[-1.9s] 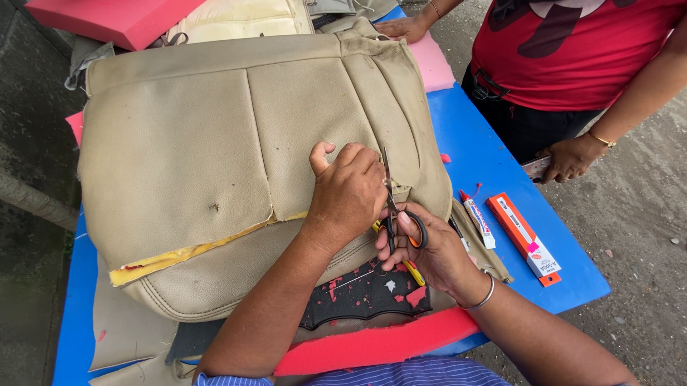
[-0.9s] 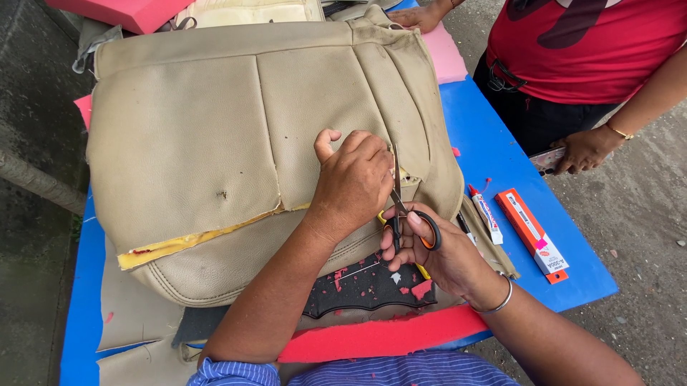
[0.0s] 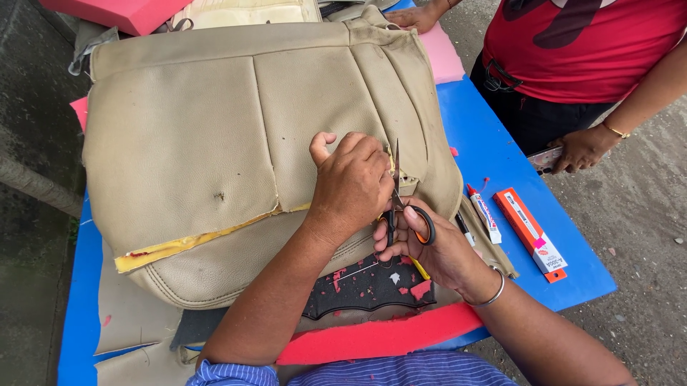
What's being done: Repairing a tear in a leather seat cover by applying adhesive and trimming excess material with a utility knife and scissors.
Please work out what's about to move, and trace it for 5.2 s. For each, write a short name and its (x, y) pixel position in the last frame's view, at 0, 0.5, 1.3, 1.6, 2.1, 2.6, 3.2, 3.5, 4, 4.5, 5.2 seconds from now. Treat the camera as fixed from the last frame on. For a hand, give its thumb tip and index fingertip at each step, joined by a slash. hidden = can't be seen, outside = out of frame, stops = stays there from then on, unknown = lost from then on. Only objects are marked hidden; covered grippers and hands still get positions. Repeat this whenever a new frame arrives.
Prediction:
black and orange scissors: (397, 200) (403, 197) (401, 210) (401, 208) (409, 210) (416, 215) (414, 221) (417, 221) (410, 221) (405, 204) (485, 182)
left hand: (384, 170)/(384, 168) (383, 171)/(383, 169) (387, 171)/(390, 166) (395, 174)/(393, 167) (376, 170)/(379, 162) (385, 169)/(391, 165) (379, 170)/(385, 165) (378, 171)/(385, 164) (378, 172)/(383, 166) (386, 176)/(386, 174) (374, 205)/(387, 189)
right hand: (406, 207)/(379, 205) (412, 203)/(385, 198) (409, 217)/(385, 214) (409, 218)/(385, 214) (417, 224)/(394, 215) (425, 227)/(401, 219) (420, 235)/(401, 232) (426, 232)/(404, 233) (415, 232)/(398, 232) (404, 213)/(390, 210) (488, 196)/(490, 181)

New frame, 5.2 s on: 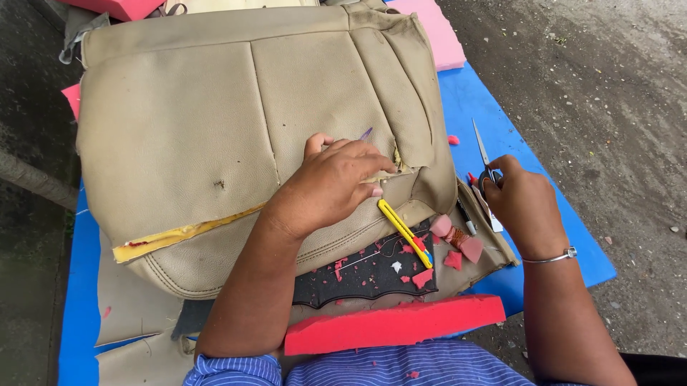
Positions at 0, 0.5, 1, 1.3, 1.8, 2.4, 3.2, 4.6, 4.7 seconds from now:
black and orange scissors: (487, 169) (466, 211) stops
white glue tube with red nozzle: (493, 218) (493, 218) (493, 218) (493, 218) (493, 218) (493, 218) (493, 218) (418, 142) (413, 142)
left hand: (378, 192)/(391, 175) (381, 196)/(382, 160) (382, 158)/(381, 150) (392, 167)/(390, 156) (399, 174)/(395, 161) (385, 186)/(389, 157) (391, 176)/(387, 155) (367, 140)/(374, 136) (365, 142)/(377, 134)
right hand: (491, 183)/(493, 168) (452, 182)/(453, 165) (416, 163)/(413, 166) (411, 163)/(411, 162) (410, 162)/(415, 163) (411, 165)/(417, 165) (512, 197)/(516, 194) (425, 140)/(417, 138) (413, 142)/(416, 139)

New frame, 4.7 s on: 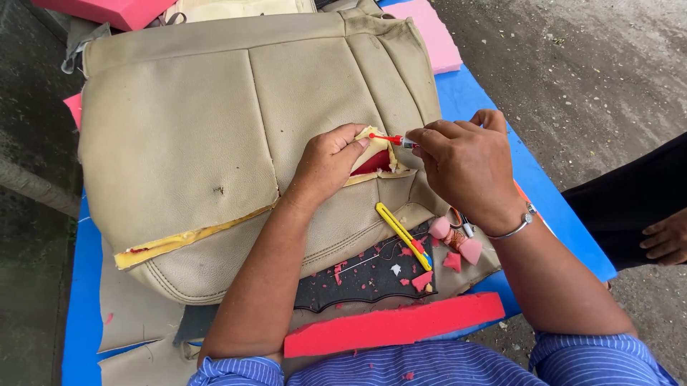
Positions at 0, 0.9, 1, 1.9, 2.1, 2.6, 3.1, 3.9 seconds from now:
white glue tube with red nozzle: (410, 143) (406, 145) (404, 143) (412, 149) (429, 147) (480, 123) (496, 230) (523, 215)
left hand: (364, 143)/(376, 135) (362, 142)/(373, 137) (363, 143)/(374, 136) (364, 142)/(375, 139) (363, 142)/(373, 139) (365, 142)/(374, 138) (376, 149)/(378, 138) (418, 175)/(414, 169)
right hand: (412, 143)/(414, 140) (409, 145)/(407, 142) (405, 144)/(402, 141) (411, 149)/(409, 147) (425, 151)/(426, 143) (470, 134)/(476, 114) (484, 197)/(488, 197) (394, 163)/(392, 152)

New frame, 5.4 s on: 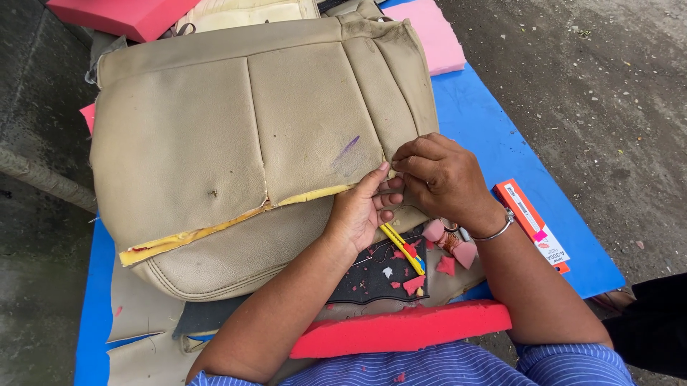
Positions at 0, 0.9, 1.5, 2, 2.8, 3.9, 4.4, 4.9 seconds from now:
yellow utility knife: (400, 243) (400, 243) (389, 229) (374, 203) (396, 192) (397, 193) (394, 191) (378, 187)
long red foam strip: (400, 331) (400, 331) (400, 331) (400, 331) (344, 298) (342, 313) stops
left hand: (389, 163)/(394, 176) (366, 184)/(370, 179) (357, 189)/(356, 174) (387, 282)/(383, 251) (352, 347)/(359, 288) (325, 204)/(320, 182) (301, 194)/(300, 194) (297, 192)/(301, 198)
right hand: (400, 165)/(399, 175) (397, 201)/(386, 193) (393, 249)/(383, 208) (383, 204)/(371, 176) (382, 204)/(367, 181) (378, 185)/(365, 174) (379, 185)/(365, 176) (368, 188)/(353, 171)

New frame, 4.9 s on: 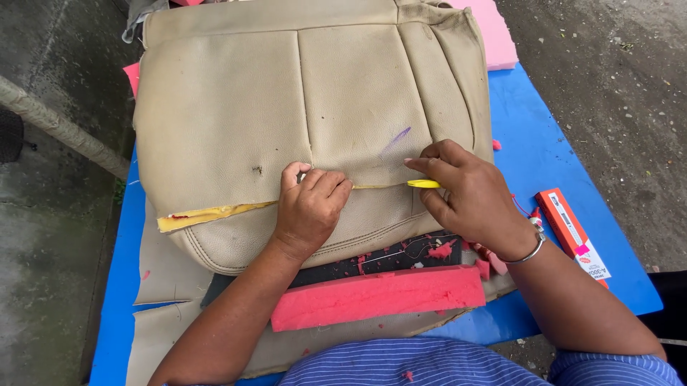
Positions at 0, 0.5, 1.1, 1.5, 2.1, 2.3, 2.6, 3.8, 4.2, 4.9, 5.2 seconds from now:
yellow utility knife: (435, 184) (412, 150) (375, 198) (378, 199) (423, 170) (419, 178) (421, 179) (389, 191) (434, 180) (372, 196) (379, 214)
left hand: (344, 180)/(347, 186) (344, 181)/(347, 183) (344, 174)/(345, 129) (341, 175)/(346, 132) (339, 215)/(331, 210) (341, 215)/(329, 187) (352, 212)/(333, 192) (346, 189)/(331, 179) (342, 190)/(329, 182) (342, 211)/(336, 195) (341, 196)/(339, 188)
right hand: (422, 184)/(407, 165) (389, 145)/(386, 148) (355, 194)/(359, 189) (359, 194)/(363, 193) (400, 168)/(412, 165) (398, 169)/(405, 170) (397, 168)/(396, 158) (364, 181)/(363, 177) (413, 161)/(417, 168) (383, 191)/(374, 183) (382, 208)/(370, 200)

